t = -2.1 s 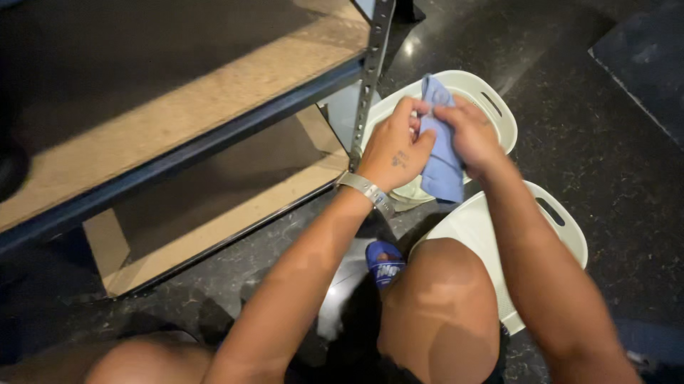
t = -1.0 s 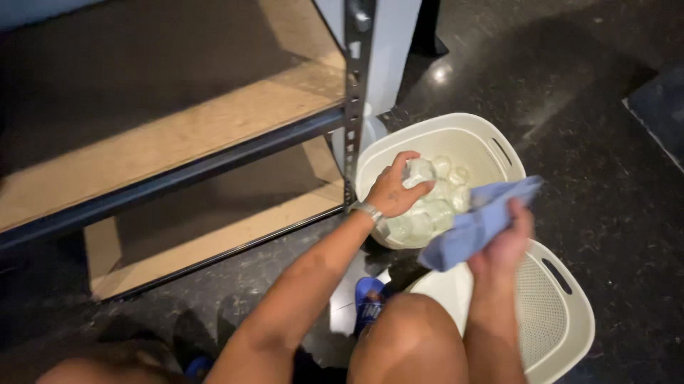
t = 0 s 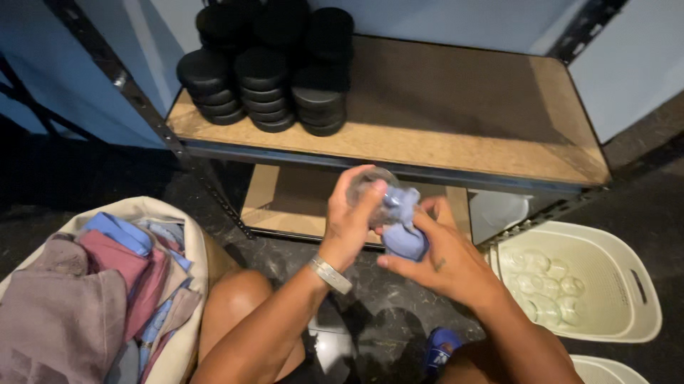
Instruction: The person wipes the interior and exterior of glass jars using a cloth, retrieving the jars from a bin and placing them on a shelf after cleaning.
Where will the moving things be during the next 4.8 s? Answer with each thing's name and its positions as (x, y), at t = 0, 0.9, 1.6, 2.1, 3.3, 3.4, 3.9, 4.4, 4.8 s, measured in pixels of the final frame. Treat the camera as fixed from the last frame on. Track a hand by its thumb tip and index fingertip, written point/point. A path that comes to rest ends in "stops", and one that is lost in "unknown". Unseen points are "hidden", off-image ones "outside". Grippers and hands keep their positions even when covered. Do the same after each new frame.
light blue cloth: (402, 226) (410, 240) (415, 237) (398, 252) (442, 273) (421, 252) (457, 261) (397, 244) (454, 270)
round clear glass jar: (375, 197) (394, 210) (403, 213) (387, 230) (411, 233) (405, 219) (420, 226) (396, 218) (418, 224)
left hand: (379, 184)/(370, 168) (393, 213)/(397, 190) (407, 225)/(407, 175) (383, 187)/(402, 217) (411, 288)/(407, 200) (396, 226)/(404, 182) (431, 282)/(418, 182) (380, 195)/(398, 198) (426, 271)/(411, 184)
right hand: (380, 267)/(399, 231) (387, 256)/(385, 233) (398, 259)/(388, 231) (405, 273)/(391, 246) (433, 273)/(408, 258) (392, 272)/(395, 260) (450, 248)/(415, 245) (397, 268)/(393, 247) (453, 256)/(427, 282)

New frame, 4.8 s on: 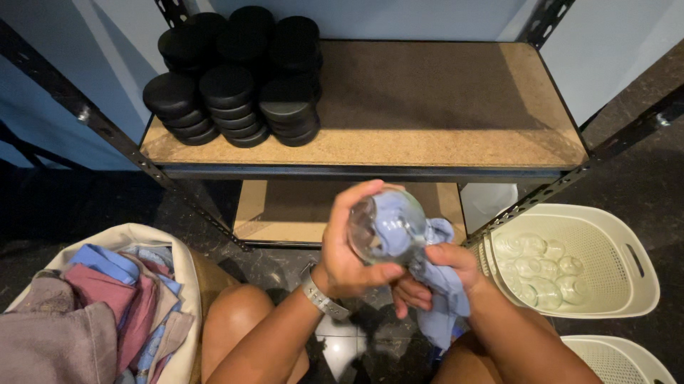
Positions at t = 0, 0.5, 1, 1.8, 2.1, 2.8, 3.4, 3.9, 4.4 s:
light blue cloth: (433, 267) (427, 253) (383, 239) (390, 237) (432, 266) (407, 242) (456, 169) (420, 115) (401, 102)
round clear glass jar: (387, 226) (392, 212) (377, 219) (381, 215) (387, 235) (386, 213) (383, 133) (383, 80) (373, 63)
left hand: (397, 273)/(377, 186) (385, 246)/(373, 173) (361, 196)/(375, 206) (364, 202)/(369, 209) (398, 290)/(382, 185) (395, 244)/(371, 169) (420, 157)/(356, 88) (404, 104)/(364, 63) (381, 88)/(358, 52)
right hand: (430, 252)/(408, 281) (400, 254)/(402, 230) (373, 266)/(380, 242) (374, 263)/(377, 230) (416, 266)/(384, 256) (389, 258)/(387, 249) (411, 176)/(451, 150) (397, 130)/(422, 126) (386, 95)/(402, 80)

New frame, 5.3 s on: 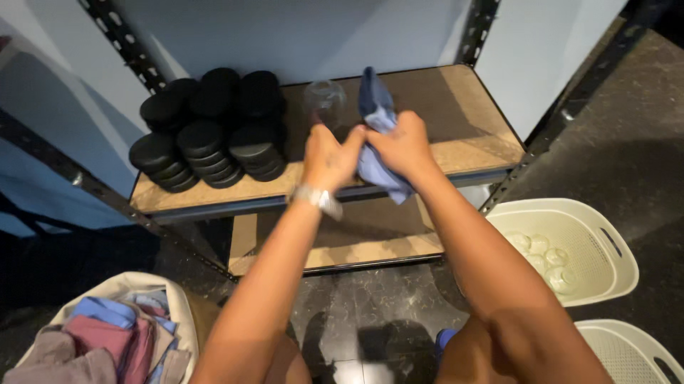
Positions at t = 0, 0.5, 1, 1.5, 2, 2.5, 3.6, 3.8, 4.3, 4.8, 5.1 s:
light blue cloth: (377, 133) (548, 252) (523, 288) (526, 275) (553, 267) (494, 198) (372, 230) (372, 231) (341, 236) (379, 252) (364, 229)
round clear glass jar: hidden hidden hidden hidden (532, 252) (426, 201) (315, 211) (319, 212) (313, 212) (329, 227) (328, 212)
left hand: (361, 130)/(333, 134) (538, 252)/(524, 216) (513, 276)/(506, 261) (491, 291)/(492, 277) (532, 271)/(537, 240) (419, 201)/(416, 170) (303, 218)/(299, 189) (312, 217)/(304, 191) (309, 217)/(298, 192) (339, 266)/(328, 196) (322, 242)/(328, 179)
right hand: (362, 136)/(386, 132) (520, 250)/(537, 232) (513, 273)/(525, 269) (519, 266)/(529, 267) (543, 257)/(553, 253) (487, 193)/(502, 157) (364, 213)/(361, 200) (362, 218)/(369, 206) (322, 281)/(335, 225) (375, 264)/(340, 245) (345, 260)/(340, 235)

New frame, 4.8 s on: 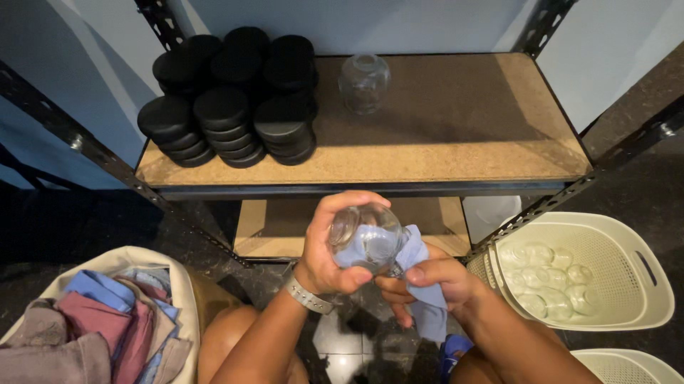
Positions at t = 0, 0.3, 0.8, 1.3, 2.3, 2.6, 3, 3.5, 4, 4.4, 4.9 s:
light blue cloth: (415, 267) (399, 238) (395, 249) (386, 241) (388, 236) (421, 252) (387, 239) (388, 234) (411, 243) (387, 234) (414, 242)
round clear glass jar: (366, 237) (368, 220) (365, 223) (365, 220) (367, 216) (372, 225) (364, 219) (368, 215) (370, 223) (367, 216) (368, 224)
left hand: (374, 286)/(366, 199) (360, 258)/(369, 179) (376, 256)/(375, 187) (361, 210)/(368, 193) (382, 239)/(373, 179) (385, 270)/(386, 199) (373, 220)/(371, 184) (352, 206)/(374, 181) (384, 261)/(381, 187) (349, 199)/(368, 204) (373, 264)/(376, 182)
right hand: (408, 280)/(368, 253) (375, 272)/(369, 241) (374, 281)/(372, 267) (371, 266)/(382, 249) (377, 270)/(377, 250) (405, 248)/(395, 242) (374, 270)/(373, 246) (377, 266)/(377, 246) (385, 260)/(381, 252) (380, 259)/(382, 236) (394, 264)/(390, 255)

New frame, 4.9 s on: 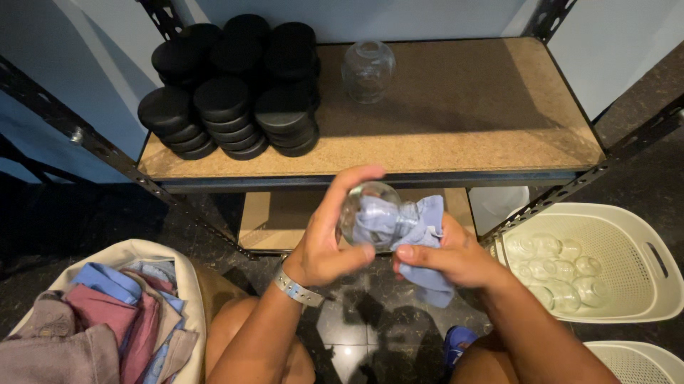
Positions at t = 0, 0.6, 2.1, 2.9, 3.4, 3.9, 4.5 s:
light blue cloth: (419, 235) (423, 235) (418, 240) (423, 235) (405, 228) (395, 229) (421, 225)
round clear glass jar: (372, 217) (378, 219) (375, 222) (380, 224) (369, 209) (373, 211) (385, 201)
left hand: (377, 257)/(380, 174) (387, 259)/(390, 188) (388, 269)/(391, 197) (389, 265)/(391, 190) (395, 242)/(376, 171) (370, 199)/(377, 189) (397, 246)/(367, 158)
right hand: (399, 257)/(394, 247) (396, 252)/(394, 246) (393, 260)/(390, 253) (399, 256)/(397, 250) (382, 257)/(381, 243) (384, 252)/(380, 225) (399, 242)/(394, 224)

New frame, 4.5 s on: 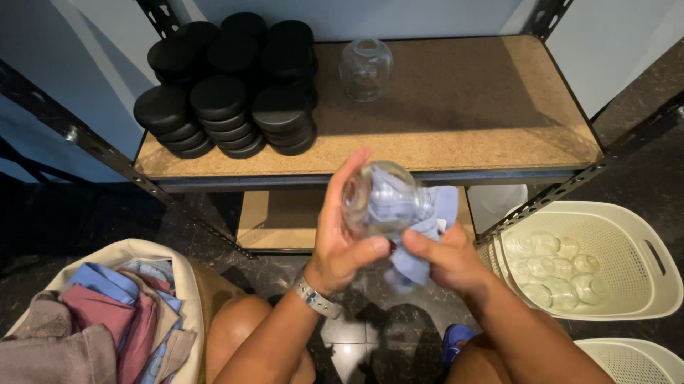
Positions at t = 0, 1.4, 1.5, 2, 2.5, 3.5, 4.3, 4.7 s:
light blue cloth: (419, 224) (424, 220) (420, 225) (396, 174) (390, 162) (391, 157) (567, 204) (627, 290)
round clear glass jar: (383, 201) (351, 187) (358, 185) (372, 125) (368, 113) (369, 104) (362, 108) (362, 108)
left hand: (394, 246)/(364, 158) (381, 222)/(318, 166) (387, 220)/(327, 158) (394, 146)/(331, 101) (378, 135)/(340, 112) (374, 126)/(336, 102) (606, 249)/(587, 194) (606, 275)/(624, 240)
right hand: (397, 241)/(393, 224) (409, 210)/(415, 224) (396, 221)/(409, 224) (379, 160)/(402, 121) (379, 149)/(405, 121) (383, 142)/(401, 130) (541, 181)/(549, 190) (604, 245)/(600, 261)

